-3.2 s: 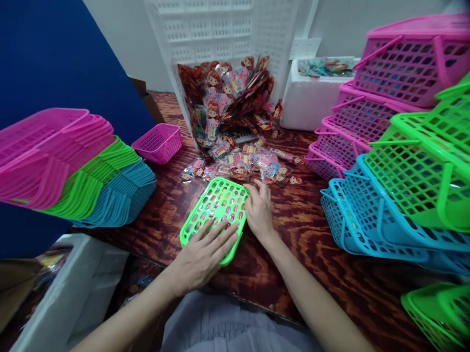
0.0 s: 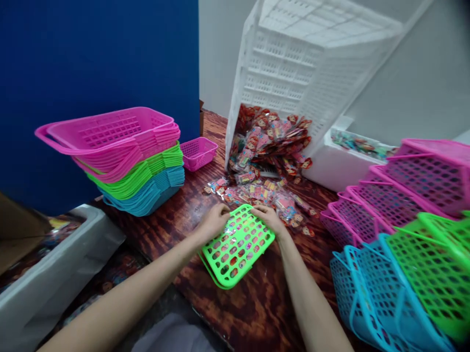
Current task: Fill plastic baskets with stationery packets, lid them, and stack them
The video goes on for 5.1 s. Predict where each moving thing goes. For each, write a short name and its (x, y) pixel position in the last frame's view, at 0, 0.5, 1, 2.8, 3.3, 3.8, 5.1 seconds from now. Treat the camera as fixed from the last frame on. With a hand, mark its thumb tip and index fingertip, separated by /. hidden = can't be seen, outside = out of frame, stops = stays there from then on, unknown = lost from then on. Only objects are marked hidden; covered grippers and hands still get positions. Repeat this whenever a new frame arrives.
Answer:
green plastic basket with lid: (238, 244) (236, 241) (240, 240) (238, 233) (248, 239) (246, 250) (253, 269)
left hand: (230, 214)/(232, 215) (216, 235)/(204, 243) (219, 244)/(208, 258) (254, 197)/(244, 205) unknown
right hand: (251, 208)/(251, 210) (251, 264)/(264, 247) (263, 251)/(267, 236) (263, 225)/(253, 225) (260, 222)/(261, 211) (253, 212)/(252, 222) unknown

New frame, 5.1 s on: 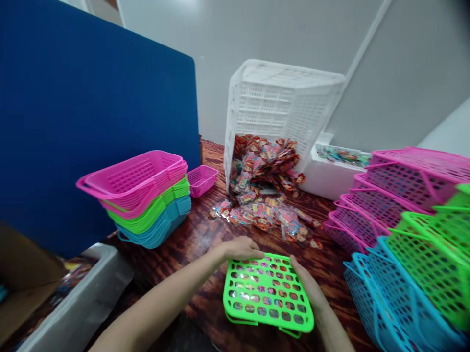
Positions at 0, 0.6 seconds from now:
green plastic basket with lid: (267, 290) (269, 307)
left hand: (265, 256)/(254, 262) (256, 268)/(252, 270)

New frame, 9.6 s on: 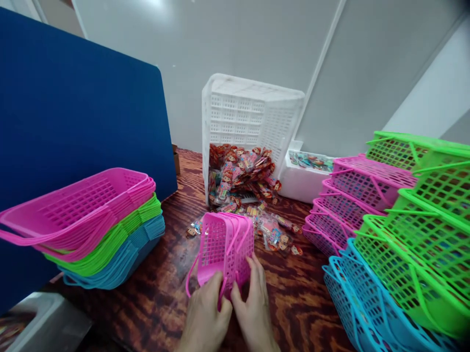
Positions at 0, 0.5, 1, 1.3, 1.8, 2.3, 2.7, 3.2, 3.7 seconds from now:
small pink plastic basket: (217, 252) (201, 254) (144, 293) (181, 263) (186, 202) (183, 202) (175, 198) stops
small pink plastic basket: (241, 252) (236, 248) (287, 275) (304, 282) (304, 266) (285, 243) stops
left hand: (220, 297)/(224, 299) (190, 282)/(192, 275) (153, 326)/(163, 314) (181, 291)/(189, 286) (199, 214)/(200, 214) (196, 205)/(198, 205) (206, 208)/(208, 203) (219, 218)/(219, 209) (217, 216)/(217, 209)
right hand: (236, 283)/(243, 259) (242, 266)/(247, 244) (312, 287)/(302, 271) (324, 297)/(331, 279) (274, 245)/(269, 238) (248, 204)/(244, 197) (244, 192)/(239, 180) (238, 188)/(236, 185) (232, 186)/(234, 183)

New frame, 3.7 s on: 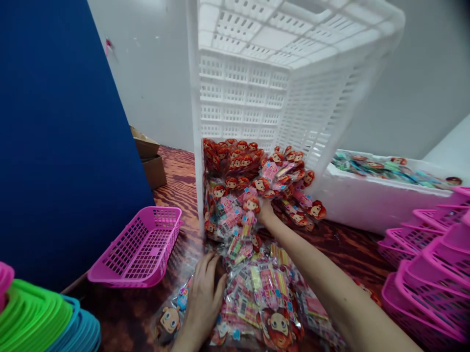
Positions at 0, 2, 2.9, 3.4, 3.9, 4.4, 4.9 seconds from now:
bunch of cartoon stationery packets: hidden (257, 214) (246, 288) outside outside outside hidden
left hand: (222, 274)/(222, 257) (206, 177)/(203, 179) (206, 183)/(201, 183) (204, 341)/(196, 306) outside outside unknown
right hand: (244, 205)/(247, 200) (244, 214)/(240, 214) (277, 337)/(276, 347) outside outside outside/(226, 347) outside

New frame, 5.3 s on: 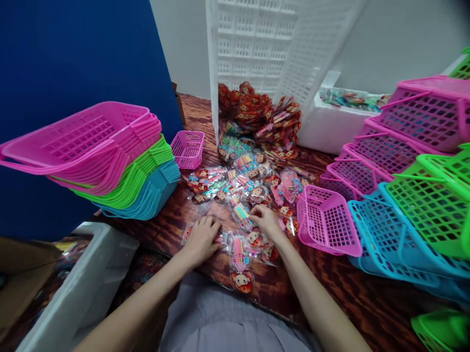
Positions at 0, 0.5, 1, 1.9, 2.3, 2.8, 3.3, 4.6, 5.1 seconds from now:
bunch of cartoon stationery packets: (239, 249) (245, 260) (250, 263) (252, 260) (243, 270) (248, 267) (252, 266) (243, 263) (245, 248)
left hand: (219, 242)/(222, 229) (238, 249)/(238, 255) (240, 276)/(242, 275) (230, 269)/(235, 266) (227, 269)/(234, 266) (231, 264)/(236, 237) (233, 268)/(235, 238) (223, 272)/(234, 256) (224, 257)/(238, 244)
right hand: (249, 216)/(248, 217) (250, 219)/(245, 209) (265, 249)/(260, 243) (269, 260)/(259, 253) (254, 264)/(244, 252) (279, 250)/(266, 247) (286, 248)/(270, 242) (257, 246)/(248, 240) (244, 185)/(246, 178)

